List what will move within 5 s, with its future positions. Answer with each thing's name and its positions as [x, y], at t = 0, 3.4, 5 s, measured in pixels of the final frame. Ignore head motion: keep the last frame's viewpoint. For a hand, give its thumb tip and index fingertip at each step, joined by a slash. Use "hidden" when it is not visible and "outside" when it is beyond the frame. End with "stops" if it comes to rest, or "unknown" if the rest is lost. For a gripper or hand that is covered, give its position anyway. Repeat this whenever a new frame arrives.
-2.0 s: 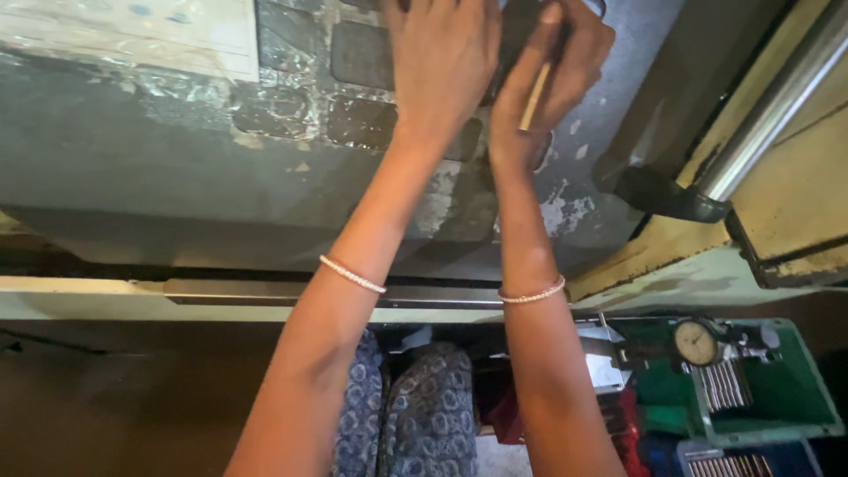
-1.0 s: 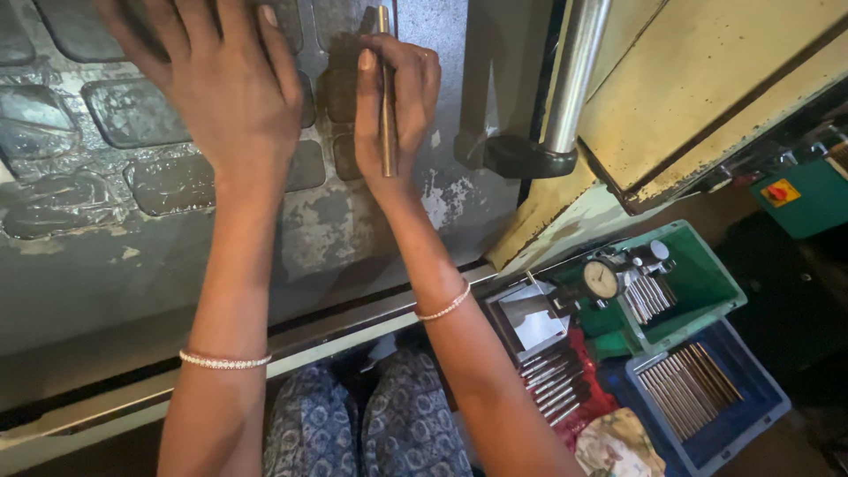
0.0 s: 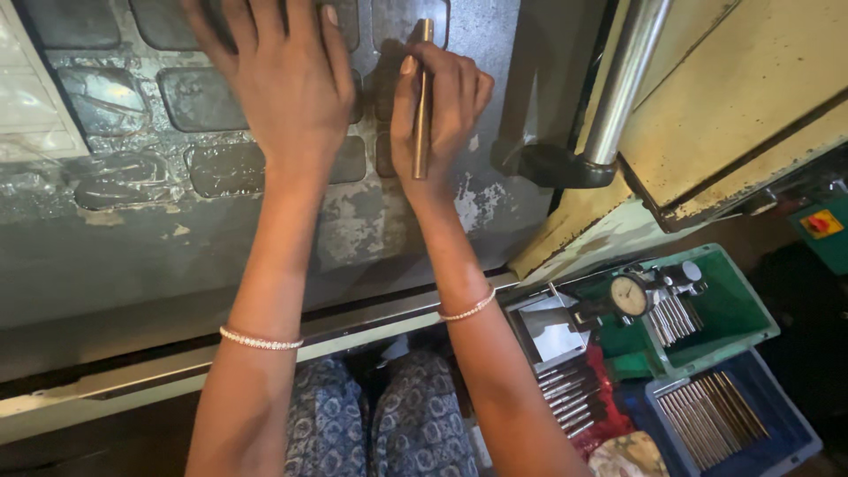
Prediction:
dull brownish metal rod: [423, 99] [399, 115] [398, 91]
right hand: [407, 64]/[414, 52] [385, 59]/[396, 35] [380, 58]/[388, 41]

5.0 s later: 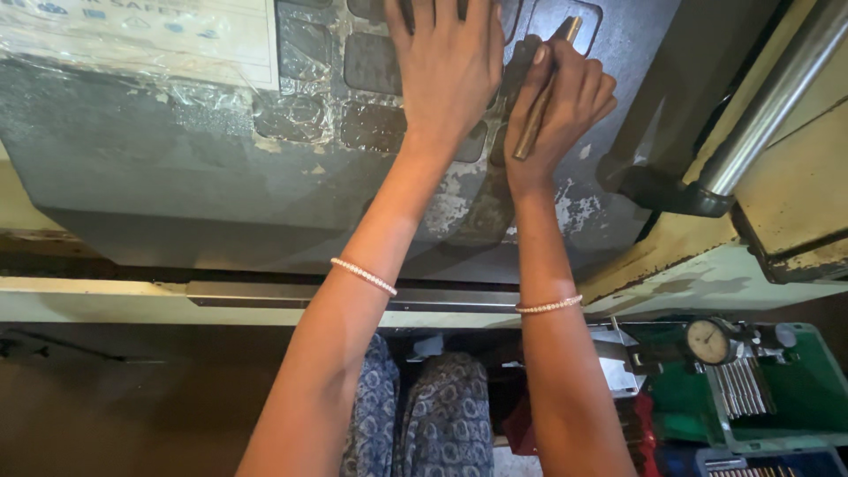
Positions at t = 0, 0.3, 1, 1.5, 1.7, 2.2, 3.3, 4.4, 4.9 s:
gray sliding machine door with handle: [374, 127] [374, 127] [374, 127] [374, 127] [374, 127] [385, 137] [376, 149] outside outside
dull brownish metal rod: [546, 90] [546, 93] [542, 98] [607, 134] [741, 171] hidden hidden [412, 221] [406, 133]
right hand: [541, 56]/[552, 43] [542, 57]/[548, 48] [540, 62]/[546, 55] [608, 84]/[604, 81] [763, 126]/[796, 104] [804, 143]/[752, 140] [789, 171]/[732, 166] [393, 166]/[417, 141] [414, 92]/[405, 101]

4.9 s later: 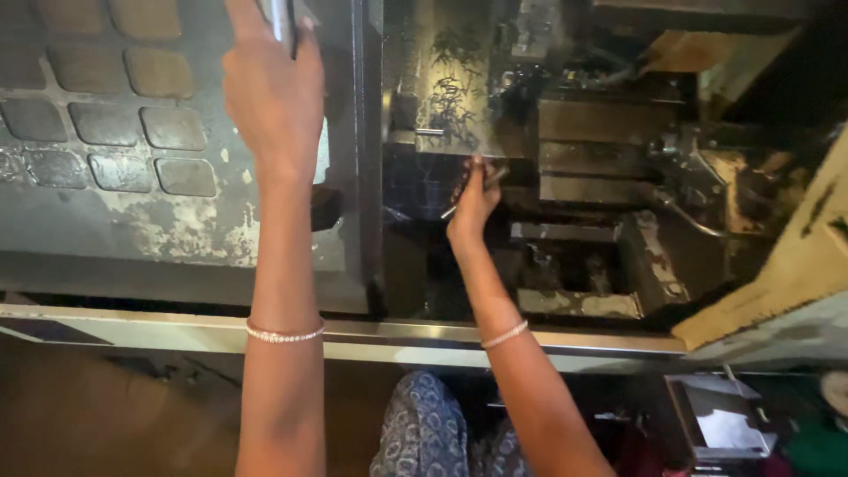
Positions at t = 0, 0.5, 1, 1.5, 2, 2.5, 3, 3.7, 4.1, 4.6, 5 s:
gray sliding machine door with handle: [56, 168] [35, 179] [26, 175] [22, 174] [15, 173] [53, 165] [23, 157] outside [19, 190] [54, 191] [144, 193]
dull brownish metal rod: [473, 193] [455, 161] [444, 141] [435, 125] [420, 113] [414, 113] [407, 114] [423, 122] [439, 146] [439, 146] hidden
shiny machined steel rod: [428, 131] [422, 135] [430, 136] [440, 137] [450, 137] [441, 131] [436, 134] [448, 133] [456, 228] [525, 272] [582, 331]
left hand: [304, 26]/outside [297, 24]/[247, 4] [296, 20]/outside [301, 15]/outside [290, 11]/outside [286, 16]/[253, 19] [277, 7]/[251, 5] [285, 26]/outside [332, 87]/[288, 39] [345, 158]/[327, 132] [445, 166]/[427, 140]
right hand: [478, 158]/[470, 165] [437, 128]/[431, 138] [484, 107]/[469, 116] [442, 121]/[427, 129] [435, 133]/[441, 127] [428, 133]/[434, 128] [425, 136]/[434, 128] [431, 134]/[435, 126] [449, 200]/[449, 199] [518, 233]/[517, 234] [583, 285]/[580, 279]

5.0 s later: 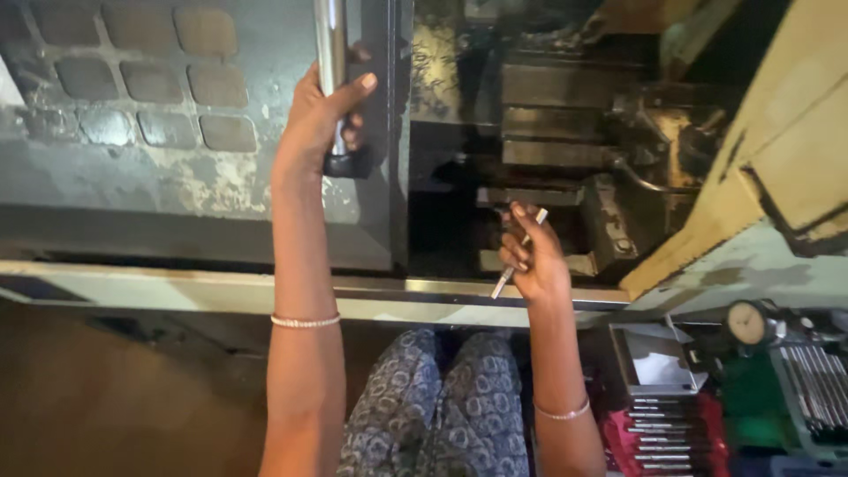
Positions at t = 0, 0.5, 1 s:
gray sliding machine door with handle: [106, 126] [276, 135] [383, 135]
shiny machined steel rod: [519, 253] [585, 286] outside
left hand: [374, 80]/[362, 60] [577, 87]/[553, 74] [748, 84]/[716, 69]
right hand: [522, 211]/[521, 208] [597, 244]/[598, 242] outside

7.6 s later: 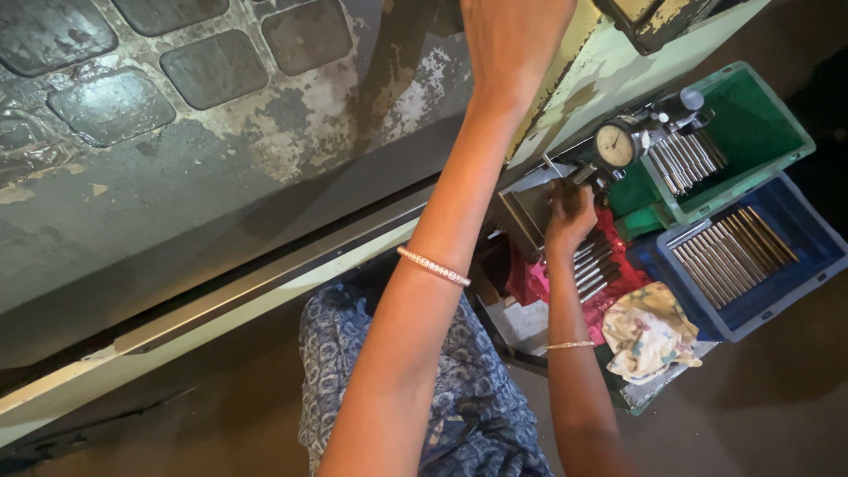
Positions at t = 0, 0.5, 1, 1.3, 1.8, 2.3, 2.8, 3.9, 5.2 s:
shiny machined steel rod: hidden hidden [595, 197] [626, 193] [612, 219] [569, 244] [558, 243] [492, 224] [513, 250]
flat brown notched gauge: hidden hidden hidden hidden hidden [509, 214] [499, 213] [468, 251] [484, 271]
dark steel gauge: hidden hidden hidden hidden hidden [489, 231] [438, 249] [426, 284] [437, 295]
right hand: [554, 186]/[563, 186] [554, 187]/[562, 187] [574, 201]/[580, 194] [595, 191]/[607, 192] [597, 210]/[602, 215] [534, 214]/[530, 213] [521, 209]/[516, 196] [505, 235]/[508, 221] [533, 275]/[532, 253]

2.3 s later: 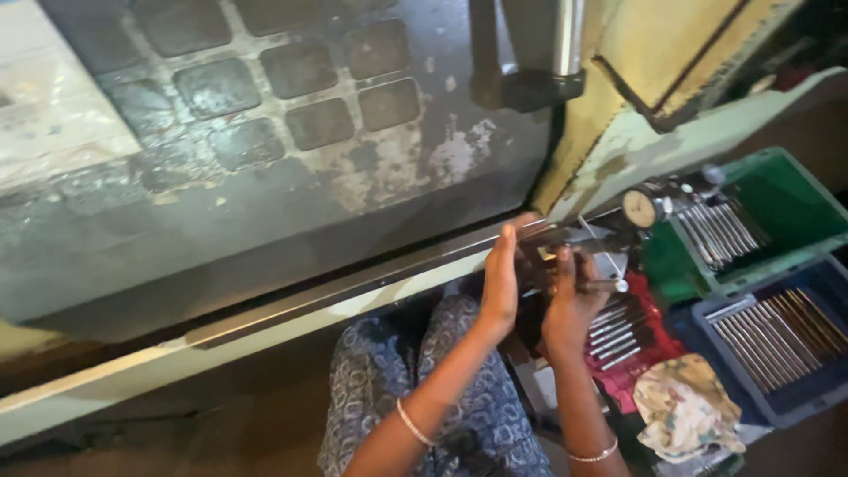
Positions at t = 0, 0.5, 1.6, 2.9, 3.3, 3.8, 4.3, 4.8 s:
shiny machined steel rod: [599, 285] [588, 281] [527, 257] [545, 284] [544, 280] [658, 272] [542, 292] [525, 265]
flat brown notched gauge: [543, 252] [534, 249] [503, 279] [516, 299] [527, 298] [523, 237] [509, 210] [518, 221]
dark steel gauge: [523, 265] [474, 278] [461, 305] [470, 316] [478, 312] [482, 281] [518, 253] [526, 271]
left hand: [514, 229]/[528, 215] [464, 235]/[481, 250] [485, 254]/[494, 273] [506, 272]/[512, 290] [518, 269]/[524, 287] [499, 230]/[508, 249] [505, 217]/[514, 214] [524, 212]/[525, 224]
right hand: [567, 254]/[563, 253] [555, 247]/[551, 235] [538, 267]/[541, 255] [562, 309]/[562, 288] [562, 304]/[556, 289] [592, 277]/[597, 281] [525, 268]/[534, 263] [544, 269]/[538, 270]

